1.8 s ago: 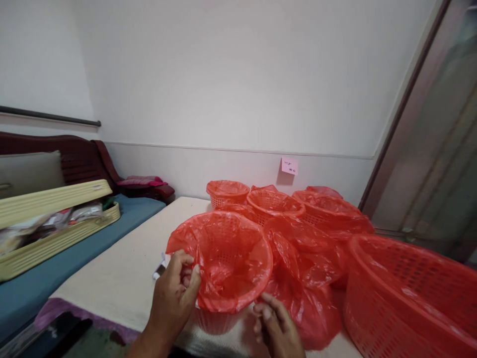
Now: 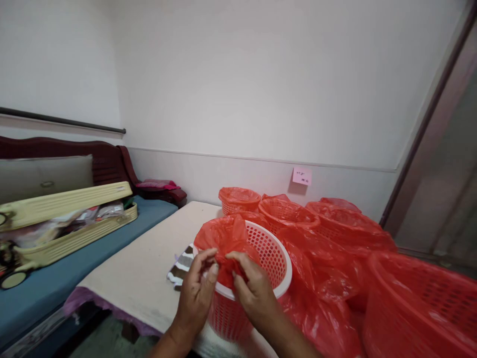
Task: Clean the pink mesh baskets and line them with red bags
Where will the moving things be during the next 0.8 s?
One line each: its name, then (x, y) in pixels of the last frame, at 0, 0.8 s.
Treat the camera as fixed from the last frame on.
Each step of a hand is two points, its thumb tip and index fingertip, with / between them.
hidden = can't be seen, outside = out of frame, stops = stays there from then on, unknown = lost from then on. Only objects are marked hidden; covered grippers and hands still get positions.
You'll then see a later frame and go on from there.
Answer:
left hand: (213, 262)/(214, 252) (184, 222)/(190, 215)
right hand: (236, 277)/(224, 258) (261, 266)/(257, 268)

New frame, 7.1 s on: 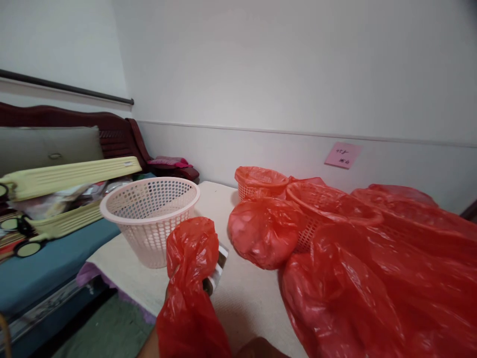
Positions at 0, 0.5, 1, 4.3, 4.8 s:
red plastic liner bag: hidden hidden (244, 272) (241, 284) (240, 291)

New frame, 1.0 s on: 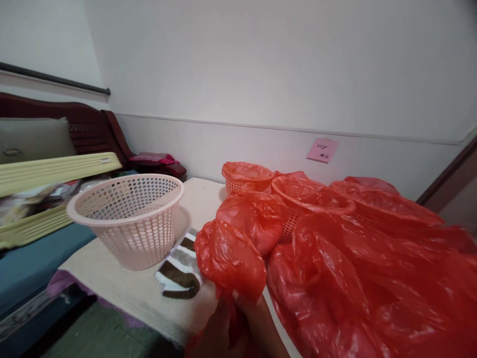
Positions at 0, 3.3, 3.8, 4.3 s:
red plastic liner bag: (229, 266) (227, 278) (226, 285) (228, 281)
puffy bundled red plastic bag: (252, 218) (252, 218) (252, 218) (234, 223)
left hand: (241, 330)/(241, 299) (216, 312)/(225, 298) (215, 308)/(224, 301) (211, 279)/(212, 268)
right hand: (237, 291)/(233, 279) (232, 272)/(233, 265) (235, 277)/(234, 271) (246, 206)/(266, 199)

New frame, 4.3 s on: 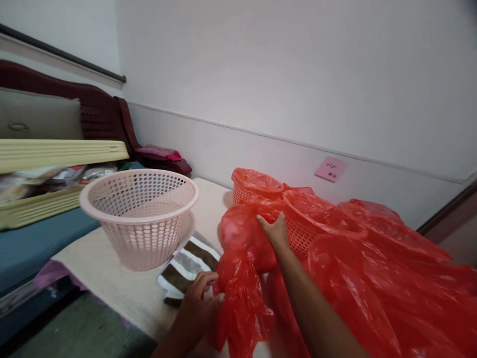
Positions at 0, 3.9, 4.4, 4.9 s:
pink mesh basket: (142, 218) (146, 228) stops
red plastic liner bag: (241, 296) (218, 275) stops
puffy bundled red plastic bag: (248, 234) hidden (147, 198) hidden
left hand: (223, 293)/(222, 279) (160, 257)/(160, 258) (162, 257)/(162, 258) (166, 256)/(166, 258)

